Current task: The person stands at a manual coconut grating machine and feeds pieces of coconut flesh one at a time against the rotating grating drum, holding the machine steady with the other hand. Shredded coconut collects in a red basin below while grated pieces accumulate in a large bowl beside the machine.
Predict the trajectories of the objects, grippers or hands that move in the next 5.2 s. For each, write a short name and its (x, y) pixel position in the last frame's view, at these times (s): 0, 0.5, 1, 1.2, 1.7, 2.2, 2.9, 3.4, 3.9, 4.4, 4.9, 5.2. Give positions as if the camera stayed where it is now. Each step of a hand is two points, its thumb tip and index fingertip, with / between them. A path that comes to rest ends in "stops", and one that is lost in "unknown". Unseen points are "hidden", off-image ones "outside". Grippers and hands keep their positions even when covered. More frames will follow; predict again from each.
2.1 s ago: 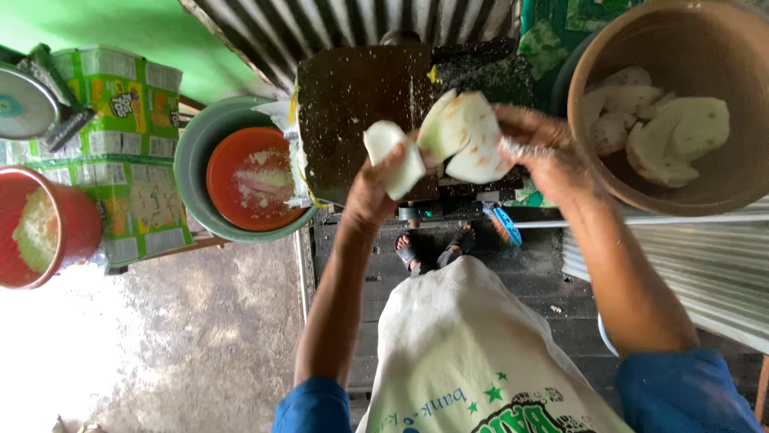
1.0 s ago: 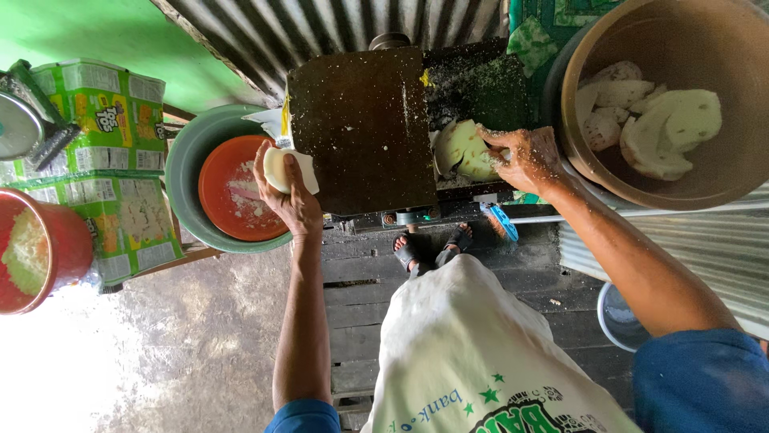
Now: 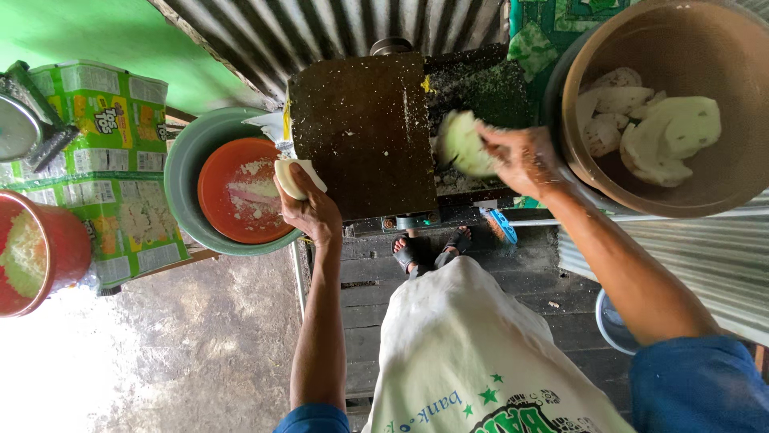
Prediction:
large curved coconut flesh piece: (464, 144) (456, 133) (451, 145) (450, 146) (446, 148) (443, 148) (442, 144) (441, 150) (445, 146) (448, 145) (448, 145) (455, 141)
right hand: (484, 147)/(476, 127) (476, 144)/(467, 119) (470, 154)/(469, 143) (460, 154)/(462, 146) (445, 157)/(454, 149) (451, 158)/(449, 143) (457, 159)/(449, 134) (451, 161)/(450, 147) (454, 156)/(449, 141) (459, 148)/(442, 138) (461, 137)/(456, 134) (468, 145)/(471, 121)

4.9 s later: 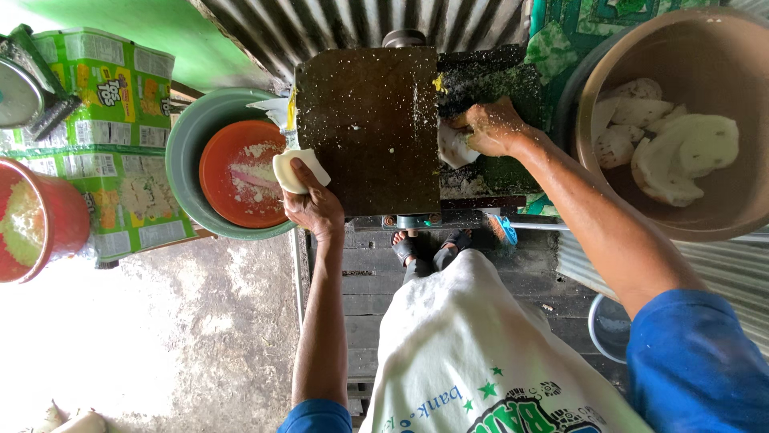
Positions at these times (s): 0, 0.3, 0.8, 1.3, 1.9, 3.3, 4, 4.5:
right hand: (469, 135)/(465, 131) (476, 145)/(482, 121) (488, 143)/(474, 132) (482, 141)/(478, 129) (464, 139)/(462, 118) (474, 158)/(465, 143) (466, 157)/(467, 139) (461, 145)/(463, 132)

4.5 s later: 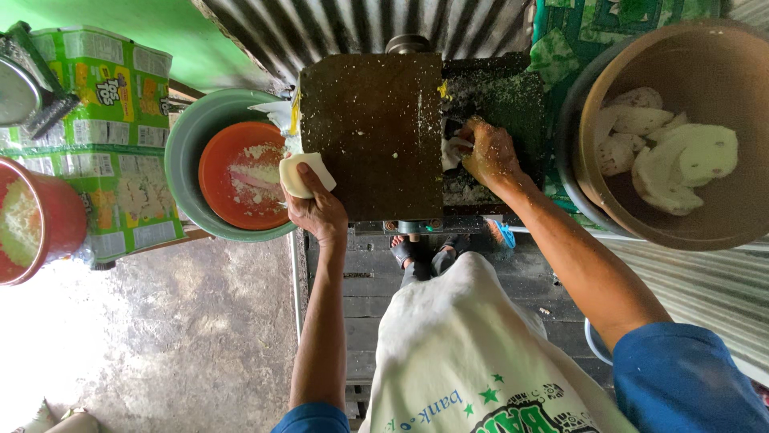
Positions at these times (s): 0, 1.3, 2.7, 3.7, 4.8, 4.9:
large curved coconut flesh piece: (453, 148) (451, 146) (452, 131) (450, 136) (448, 141) (471, 131)
left hand: (301, 166)/(291, 157) (299, 165)/(285, 155) (299, 166)/(284, 156) (299, 166)/(287, 156) (294, 162)/(278, 150) (293, 163)/(273, 150)
right hand: (462, 150)/(464, 137) (461, 147)/(452, 138) (468, 135)/(458, 124) (463, 138)/(454, 128) (455, 137)/(451, 134) (462, 126)/(458, 121)

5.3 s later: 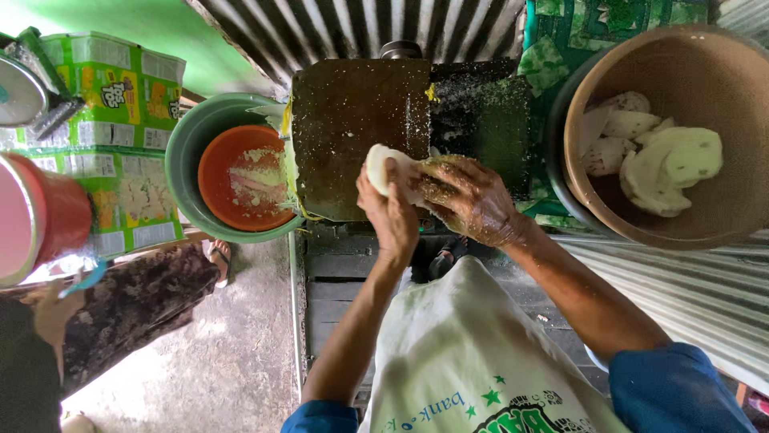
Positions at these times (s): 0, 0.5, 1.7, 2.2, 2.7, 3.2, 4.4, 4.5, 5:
smooth white coconut flesh piece: (394, 172) (474, 134) (449, 165) (444, 159) (561, 250) (516, 402) (462, 142) (449, 140) (435, 141)
left hand: (392, 163)/(384, 155) (348, 148)/(323, 141) (342, 145)/(278, 125) (335, 141)/(276, 125) (331, 140)/(279, 124) (319, 136)/(274, 104) (328, 146)/(284, 124) (328, 145)/(281, 125) (321, 149)/(276, 134)
right hand: (424, 202)/(408, 183) (490, 148)/(491, 123) (461, 175)/(462, 160) (458, 168)/(454, 148) (596, 271)/(592, 228) (518, 404)/(555, 394) (472, 144)/(472, 124) (462, 143)/(462, 124) (445, 147)/(444, 137)

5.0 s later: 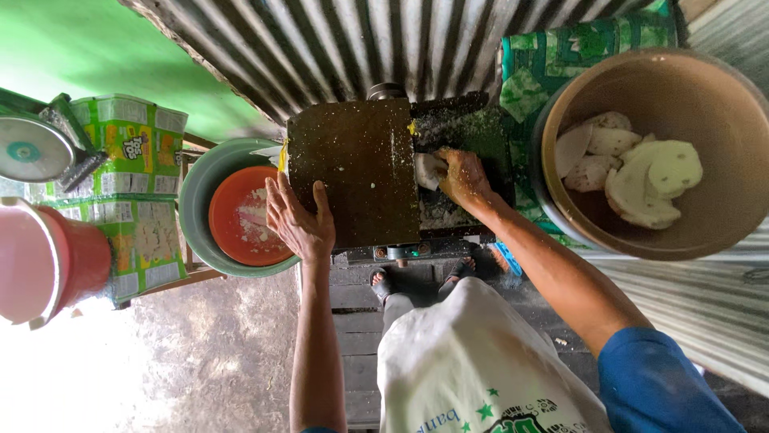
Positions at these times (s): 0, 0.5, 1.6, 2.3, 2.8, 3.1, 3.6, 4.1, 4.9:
left hand: (319, 184)/(277, 173) (327, 183)/(285, 169) (327, 185)/(282, 171) (327, 188)/(283, 173) (326, 188)/(282, 171) (325, 186)/(282, 171) (325, 187)/(281, 171) (316, 186)/(270, 172) (303, 188)/(257, 175)
right hand: (439, 175)/(437, 165) (439, 172)/(439, 170) (447, 174)/(441, 161) (437, 174)/(439, 167) (439, 168)/(435, 163) (438, 165)/(436, 161) (444, 162)/(441, 169) (438, 168)/(436, 172) (551, 160)/(544, 148)

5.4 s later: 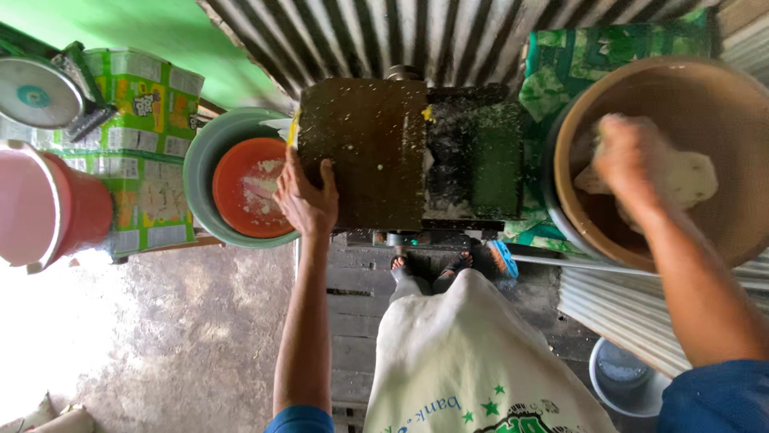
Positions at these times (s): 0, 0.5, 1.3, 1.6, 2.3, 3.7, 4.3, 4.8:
small coconut flesh chunk: (604, 135) (486, 157) (454, 164) (451, 163) stops
left hand: (326, 161)/(286, 145) (336, 160)/(294, 143) (341, 158)/(293, 142) stops
right hand: (609, 133)/(608, 120) (498, 161)/(491, 133) (471, 176)/(468, 153) (470, 179)/(459, 150) (461, 157)/(461, 155) (476, 160)/(477, 167) (470, 157)/(472, 159) (469, 154)/(470, 156)

